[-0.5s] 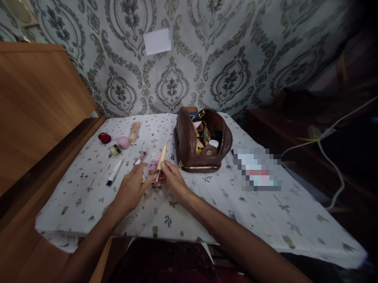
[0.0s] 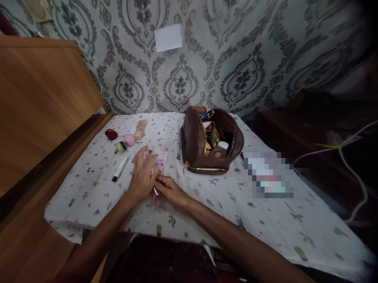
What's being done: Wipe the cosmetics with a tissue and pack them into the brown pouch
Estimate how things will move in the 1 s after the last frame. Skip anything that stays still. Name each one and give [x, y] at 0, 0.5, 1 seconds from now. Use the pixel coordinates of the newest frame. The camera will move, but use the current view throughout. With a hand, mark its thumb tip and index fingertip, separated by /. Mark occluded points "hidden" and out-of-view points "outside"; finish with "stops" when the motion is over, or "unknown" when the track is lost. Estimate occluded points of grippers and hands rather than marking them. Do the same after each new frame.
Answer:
beige cosmetic tube with metallic cap: [154, 189] [140, 178] [149, 185]
left hand: [158, 165]/[158, 156] [135, 151]/[135, 153] [148, 174]/[154, 170]
right hand: [149, 182]/[144, 186] [146, 194]/[140, 179] [147, 194]/[148, 185]

